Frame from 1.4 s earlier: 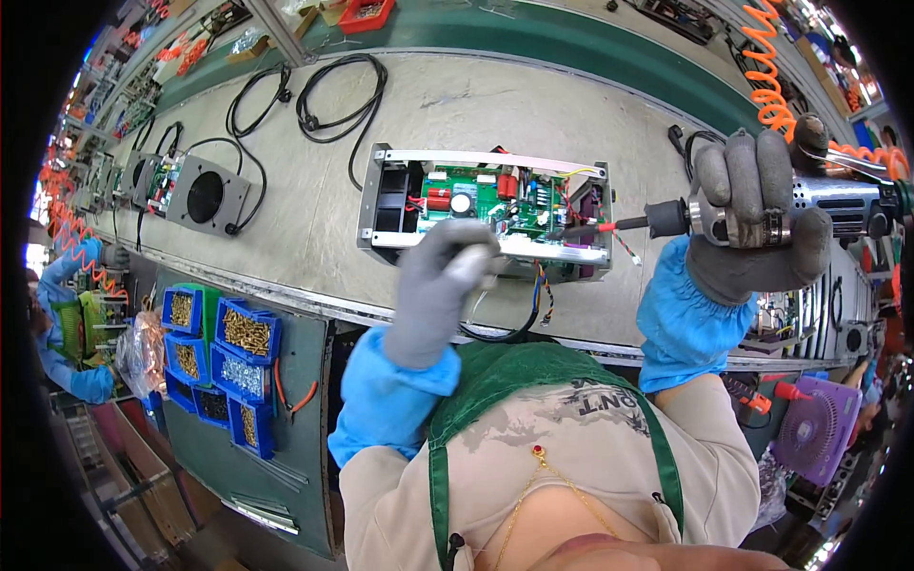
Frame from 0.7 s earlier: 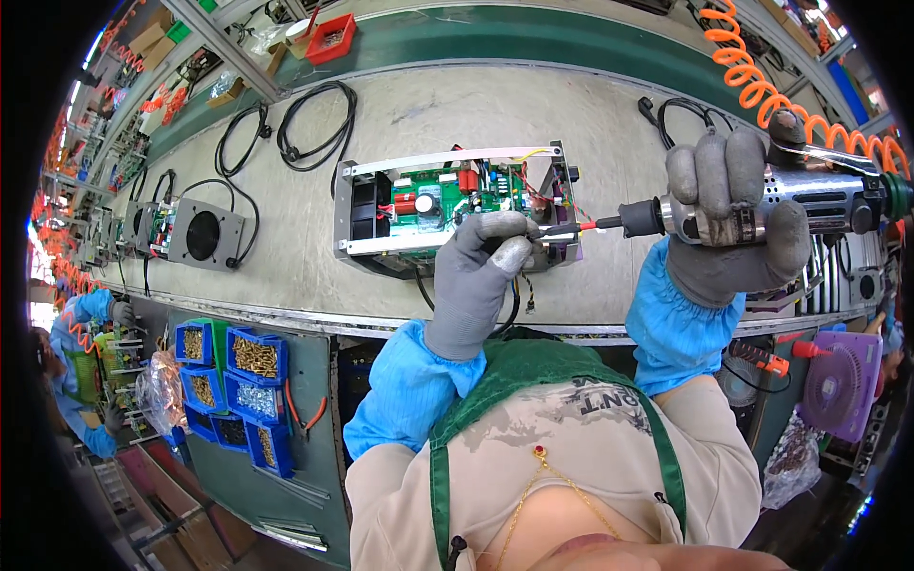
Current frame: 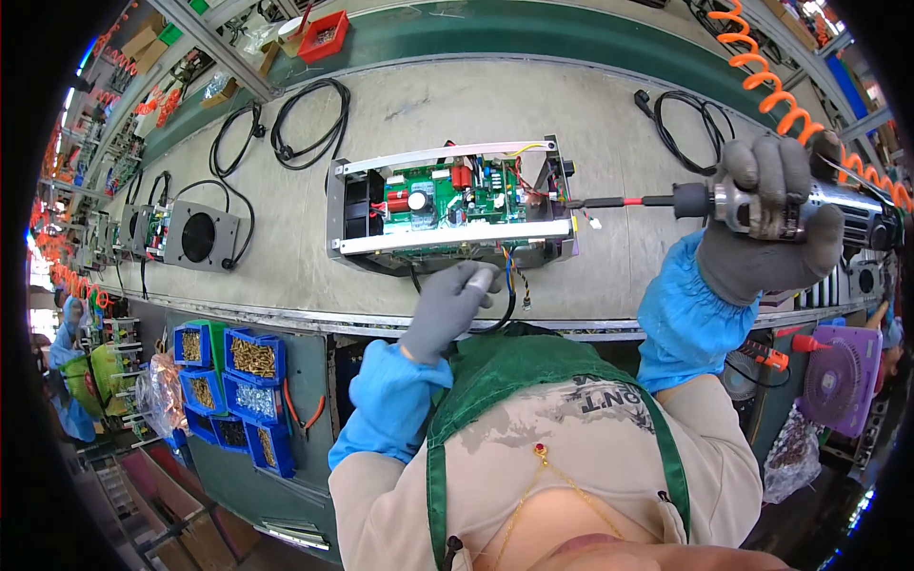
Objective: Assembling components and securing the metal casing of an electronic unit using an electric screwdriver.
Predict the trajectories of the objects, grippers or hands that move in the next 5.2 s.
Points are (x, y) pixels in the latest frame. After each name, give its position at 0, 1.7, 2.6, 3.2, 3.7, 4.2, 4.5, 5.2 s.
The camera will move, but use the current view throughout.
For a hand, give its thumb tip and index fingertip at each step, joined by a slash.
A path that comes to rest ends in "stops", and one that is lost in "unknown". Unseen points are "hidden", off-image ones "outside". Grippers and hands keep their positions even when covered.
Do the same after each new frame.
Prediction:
silver power screwdriver: (771, 210) (615, 202) (563, 205) (651, 194) (703, 226) (742, 238) (803, 251) (766, 192)
left hand: (488, 263)/(497, 257) (525, 259)/(535, 262) (531, 274)/(530, 258) (535, 190)/(539, 172) (545, 212)/(540, 208) (545, 155)/(552, 166) (550, 202)/(569, 189) (545, 225)/(558, 218)
right hand: (834, 240)/(830, 133) (608, 252)/(584, 210) (571, 258)/(551, 220) (633, 251)/(618, 200) (676, 278)/(661, 191) (702, 277)/(709, 183) (791, 289)/(803, 163) (771, 207)/(778, 96)

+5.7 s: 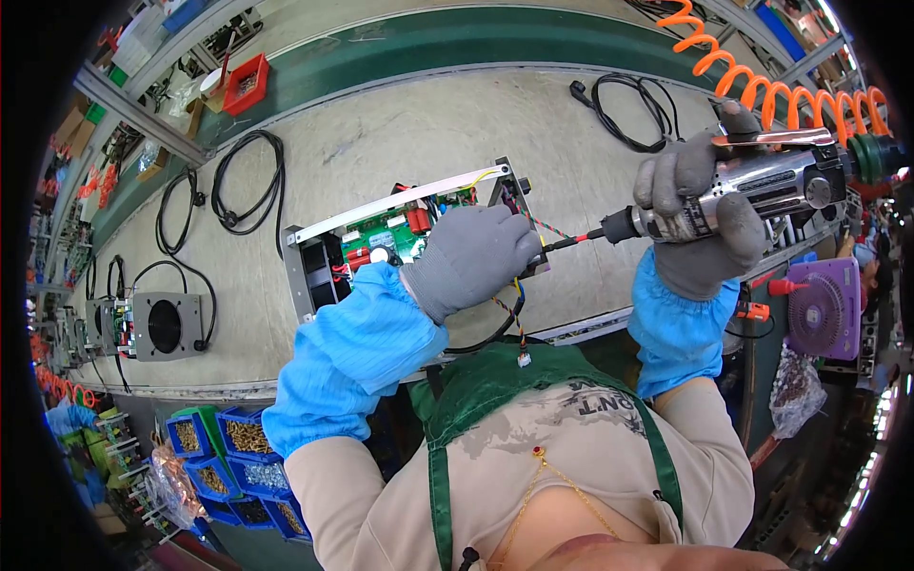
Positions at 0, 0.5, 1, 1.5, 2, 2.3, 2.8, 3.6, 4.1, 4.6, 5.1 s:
silver power screwdriver: (735, 193) (707, 197) (700, 240) (708, 275) (677, 216) (681, 222) (686, 247) (689, 271) (697, 258) (682, 235) (669, 204)
left hand: (514, 255)/(524, 245) (520, 254)/(526, 244) (517, 250)/(529, 171) (520, 269)/(527, 198) (527, 258)/(535, 195) (524, 246)/(539, 196) (524, 248)/(538, 195) (522, 263)/(533, 198) (528, 260)/(537, 204) (527, 247)/(539, 201) (524, 259)/(529, 205)
right hand: (731, 206)/(724, 94) (646, 228)/(655, 101) (622, 275)/(644, 145) (666, 326)/(643, 238) (590, 267)/(597, 141) (591, 267)/(601, 151) (588, 280)/(616, 164) (610, 301)/(641, 189) (615, 281)/(652, 161) (593, 263)/(621, 167) (607, 224)/(617, 116)

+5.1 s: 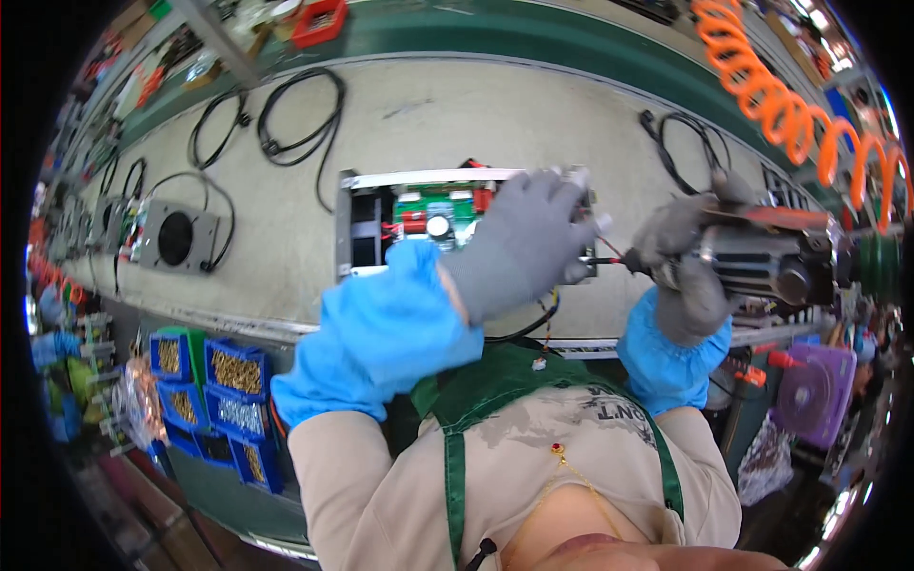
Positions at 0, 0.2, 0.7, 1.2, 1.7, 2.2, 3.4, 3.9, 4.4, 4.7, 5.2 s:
silver power screwdriver: (743, 260) (736, 255) (780, 207) (784, 199) (712, 133) (628, 111) (647, 58) (653, 103) (728, 144) (728, 136) (668, 73)
open metal electronic unit with green circuit board: (464, 224) (464, 224) (463, 215) (469, 214) (458, 219) (458, 219) (458, 219) (462, 225) (482, 234) (478, 235) (476, 240)
small screw: hidden hidden hidden hidden hidden hidden (431, 168) (420, 163) (508, 101) (509, 89) (484, 68)
left hand: (573, 267)/(593, 217) (429, 297)/(422, 272) (376, 264)/(368, 244) (385, 178)/(396, 152) (290, 381)/(283, 382) (309, 217)/(311, 207) (415, 176)/(418, 158) (365, 162)/(366, 133) (413, 147)/(410, 129) (486, 150)/(477, 109) (486, 159)/(471, 117)
right hand: (688, 261)/(717, 166) (700, 268)/(717, 171) (808, 232)/(794, 111) (828, 216)/(816, 150) (785, 147)/(743, 84) (686, 95)/outside (700, 53)/outside (699, 96)/(662, 30) (778, 161)/(769, 93) (779, 153)/(773, 85) (650, 65)/(665, 10)

